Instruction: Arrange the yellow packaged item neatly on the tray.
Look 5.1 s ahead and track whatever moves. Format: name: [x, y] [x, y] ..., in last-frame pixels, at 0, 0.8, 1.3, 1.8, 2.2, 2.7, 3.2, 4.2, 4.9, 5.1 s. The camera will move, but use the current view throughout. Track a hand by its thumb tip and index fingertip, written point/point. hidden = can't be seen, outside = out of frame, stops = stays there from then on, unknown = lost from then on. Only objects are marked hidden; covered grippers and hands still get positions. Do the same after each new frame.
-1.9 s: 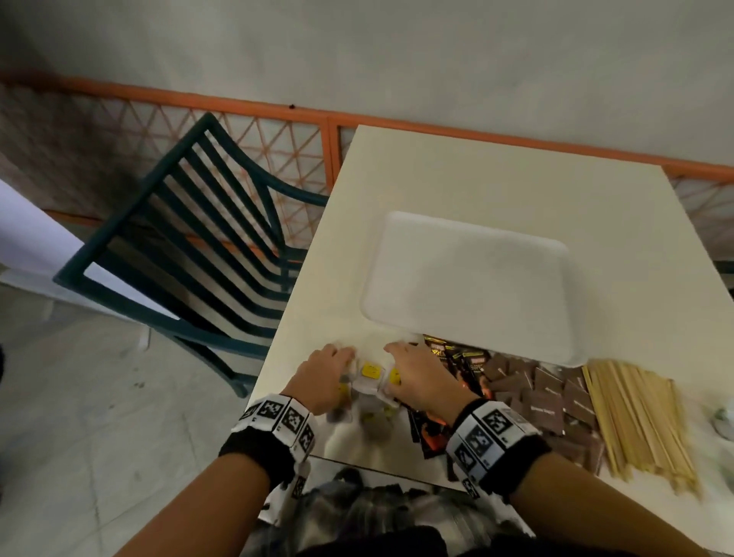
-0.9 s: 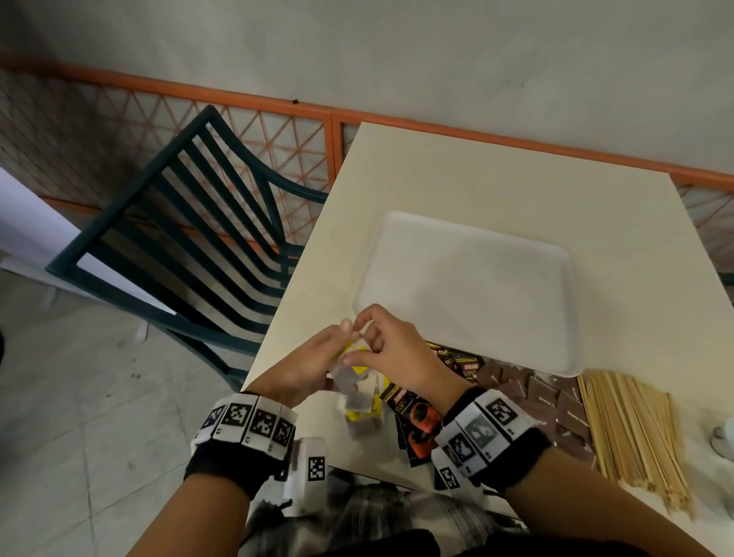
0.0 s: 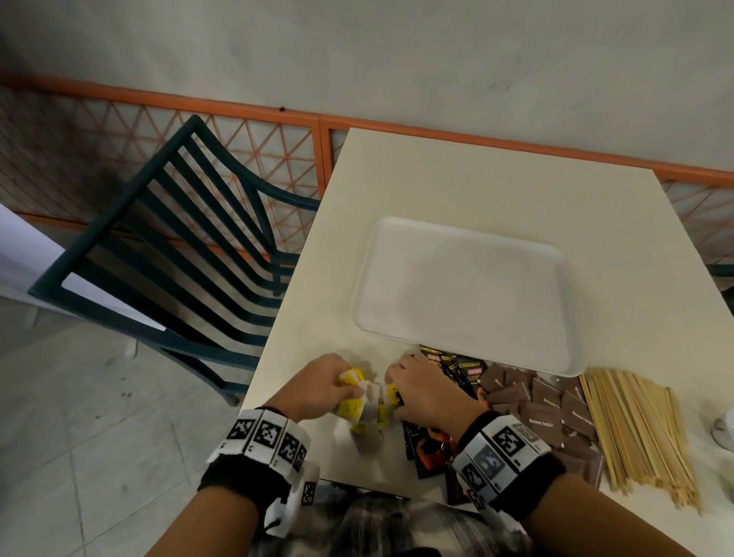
bunch of yellow-tagged tea bags: [358, 397] [338, 374] [326, 374] [289, 373] [307, 377] [329, 378] [306, 365] [292, 361] [320, 366] [357, 351]
yellow-tagged tea bag: hidden hidden hidden hidden hidden hidden hidden hidden [369, 324] [391, 325]
left hand: [360, 389]/[357, 386] [346, 366]/[344, 370] [344, 368]/[344, 358] [298, 366]/[308, 353] [316, 372]/[321, 365] [337, 374]/[340, 371] [312, 352]/[313, 359] [294, 342]/[310, 342] [328, 344]/[336, 340] [362, 332]/[371, 326]
right hand: [392, 410]/[389, 376] [376, 361]/[382, 360] [328, 376]/[340, 361] [344, 462]/[336, 379] [343, 432]/[344, 399] [345, 421]/[359, 382] [355, 370]/[366, 363] [375, 351]/[384, 335] [377, 318]/[373, 302] [401, 320]/[388, 312]

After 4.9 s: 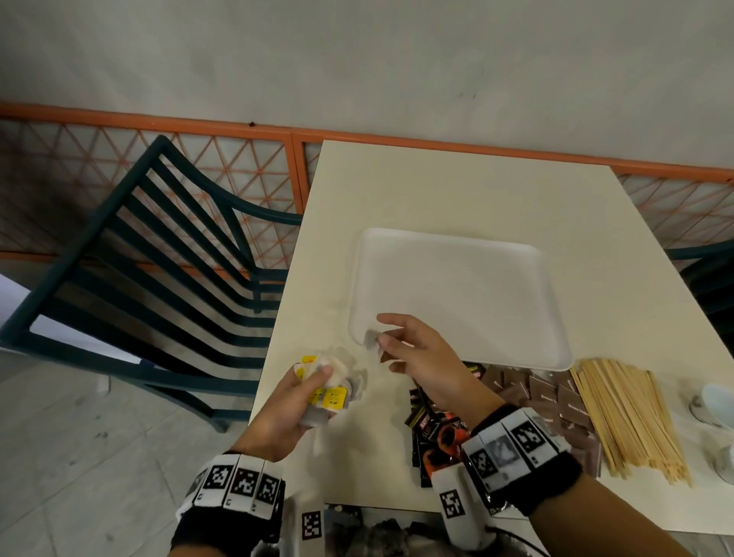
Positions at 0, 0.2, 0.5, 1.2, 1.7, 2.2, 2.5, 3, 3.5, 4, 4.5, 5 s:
bunch of yellow-tagged tea bags: [325, 388] [362, 370] [401, 358] [448, 310] [357, 286] [347, 287] [345, 288] [347, 277] stops
yellow-tagged tea bag: [373, 342] [395, 342] [468, 318] [470, 308] [405, 254] [390, 258] [378, 244] [378, 237] stops
yellow-tagged tea bag: hidden hidden hidden hidden hidden hidden hidden hidden [378, 257] [399, 248] [397, 245] [399, 232]
left hand: [331, 366]/[337, 360] [366, 350]/[373, 343] [410, 337]/[413, 329] [494, 309]/[449, 296] [370, 271]/[365, 268] [357, 278]/[350, 269] [354, 279]/[348, 269] [351, 267]/[352, 259] stops
right hand: [379, 335]/[374, 320] [404, 335]/[392, 329] [461, 323]/[472, 298] [468, 315]/[465, 318] [406, 256]/[422, 249] [403, 271]/[383, 267] [388, 256]/[370, 248] [377, 239]/[376, 248] [378, 251]/[379, 250] [399, 257]/[397, 250] [401, 249]/[394, 249] [391, 237]/[391, 247]

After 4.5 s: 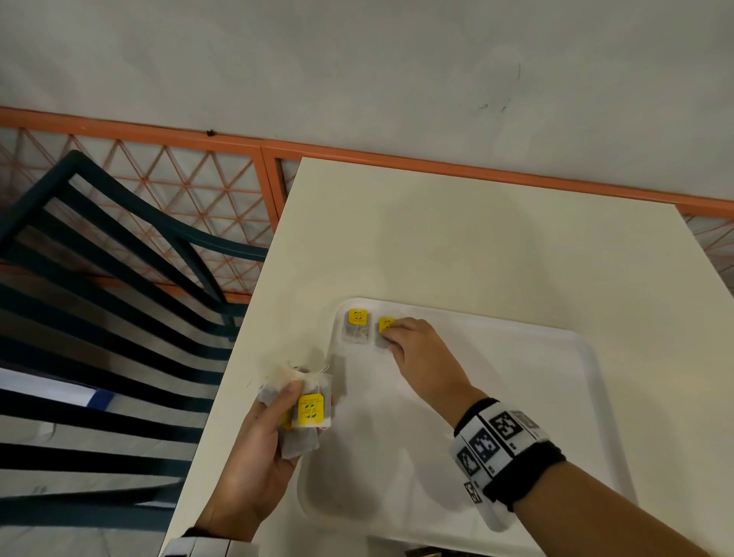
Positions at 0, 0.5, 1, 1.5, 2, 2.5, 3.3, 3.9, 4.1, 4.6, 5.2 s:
bunch of yellow-tagged tea bags: [299, 409] [304, 406] [268, 410] [259, 416] [268, 415] [283, 417] [301, 416] [295, 410] [297, 414] [285, 409] [295, 396]
yellow-tagged tea bag: hidden hidden [323, 397] [357, 388] [344, 366] [337, 362] [345, 364] stops
yellow-tagged tea bag: hidden hidden hidden hidden hidden hidden [344, 402] [338, 378] [334, 377] [378, 366] [374, 367]
left hand: [295, 383]/[306, 360] [302, 384]/[309, 362] [276, 390]/[282, 369] [265, 397]/[270, 375] [269, 395]/[275, 368] [298, 392]/[305, 378] [311, 389]/[326, 378] [321, 401]/[319, 376] [331, 407]/[327, 380] [303, 388]/[304, 375] [316, 380]/[319, 373]
right hand: [390, 338]/[381, 333] [373, 334]/[374, 343] [336, 404]/[337, 398] [367, 372]/[362, 360] [357, 388]/[338, 373] [332, 375]/[327, 369] [357, 395]/[358, 396] [335, 405]/[338, 406] [337, 389]/[346, 388] [384, 367]/[400, 350] [311, 431]/[327, 425]

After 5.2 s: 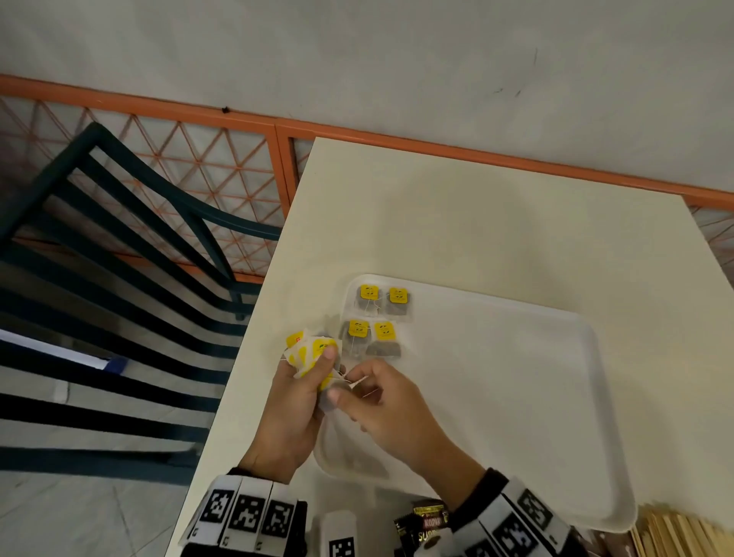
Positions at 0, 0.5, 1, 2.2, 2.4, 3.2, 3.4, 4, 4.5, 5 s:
bunch of yellow-tagged tea bags: [313, 359] [273, 364] [290, 372] [318, 380] [314, 378] [326, 386] [310, 380] [238, 390] [248, 402] [323, 409]
yellow-tagged tea bag: [330, 392] [351, 380] [347, 373] stops
yellow-tagged tea bag: hidden hidden hidden [371, 388] [383, 384] [379, 373] stops
yellow-tagged tea bag: hidden hidden hidden hidden hidden [339, 387] [343, 392] [362, 400] [341, 413] [340, 411]
yellow-tagged tea bag: hidden hidden hidden hidden hidden hidden hidden [254, 385] [265, 397] [341, 419]
yellow-tagged tea bag: hidden hidden hidden hidden hidden hidden hidden [214, 390] [221, 401] [307, 393]
left hand: [332, 345]/[335, 340] [288, 348]/[290, 336] [305, 358]/[309, 349] [325, 378]/[327, 361] [321, 375]/[321, 359] [340, 386]/[342, 367] [326, 375]/[343, 369] [242, 386]/[245, 376] [253, 398]/[254, 389] [326, 405]/[336, 391]
right hand: [328, 391]/[343, 386] [358, 396]/[368, 387] [337, 383]/[363, 373] [381, 386]/[390, 368] [392, 384]/[404, 367] [349, 397]/[353, 390] [355, 405]/[359, 401] [371, 414]/[370, 405] [346, 426]/[364, 409] [351, 408]/[344, 395]

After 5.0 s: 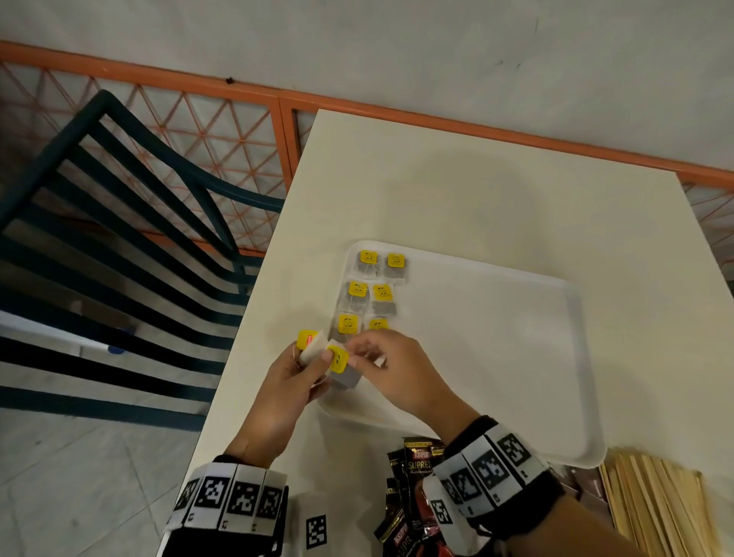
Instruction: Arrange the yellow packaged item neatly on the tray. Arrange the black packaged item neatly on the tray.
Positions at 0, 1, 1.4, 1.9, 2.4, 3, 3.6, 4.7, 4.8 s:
yellow-tagged tea bag: [341, 364] [370, 359] stops
yellow-tagged tea bag: [310, 342] [359, 389] stops
bunch of black coffee sachets: hidden hidden hidden hidden hidden hidden [425, 483] [424, 466] [419, 462]
left hand: [328, 351]/[337, 340] [345, 385]/[348, 373] [356, 384]/[349, 369] [362, 384]/[351, 382] [354, 388]/[347, 383] [333, 413]/[337, 416] [429, 482]/[394, 473] [431, 431]/[446, 441] [451, 443]/[458, 454]
right hand: [350, 355]/[344, 344] [389, 353]/[401, 336] [383, 352]/[384, 344] [385, 324]/[390, 332] [390, 333]/[390, 334] [448, 359]/[446, 362] [488, 531]/[488, 518] [455, 496]/[442, 470] [448, 498]/[435, 474]

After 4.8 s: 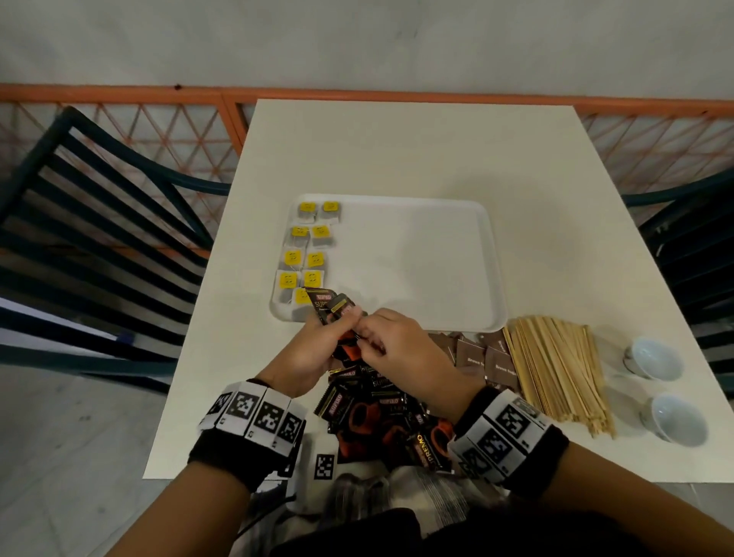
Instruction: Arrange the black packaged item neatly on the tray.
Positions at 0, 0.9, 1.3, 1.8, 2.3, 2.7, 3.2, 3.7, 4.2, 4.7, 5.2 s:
bunch of black coffee sachets: [337, 322] [322, 338] [333, 333] [291, 338] [303, 346] [281, 338] [286, 350] [327, 316] [340, 315] [308, 285] [295, 272]
black coffee sachet: hidden [414, 422] [378, 343] [302, 340] [315, 345] [294, 339] [295, 351] hidden hidden hidden hidden
handful of black coffee sachets: hidden hidden hidden [376, 426] [341, 401] [360, 368] [385, 317] [351, 313] [365, 316] [363, 281] [352, 256]
left hand: [357, 301]/[366, 312] [330, 330]/[339, 321] [352, 332]/[365, 318] [302, 330]/[306, 312] [315, 339]/[319, 325] [289, 329]/[293, 314] [296, 338]/[298, 327] [314, 300]/[352, 299] [345, 297]/[362, 290] [348, 297]/[332, 273] [317, 275]/[315, 257]
right hand: [360, 342]/[352, 331] [404, 434]/[394, 409] [380, 326]/[395, 322] [401, 474]/[346, 418] [384, 447]/[347, 408] [372, 377]/[347, 363] [410, 307]/[401, 309] [374, 335]/[345, 320] [392, 332]/[367, 321] [386, 312]/[361, 301] [362, 253]/[355, 257]

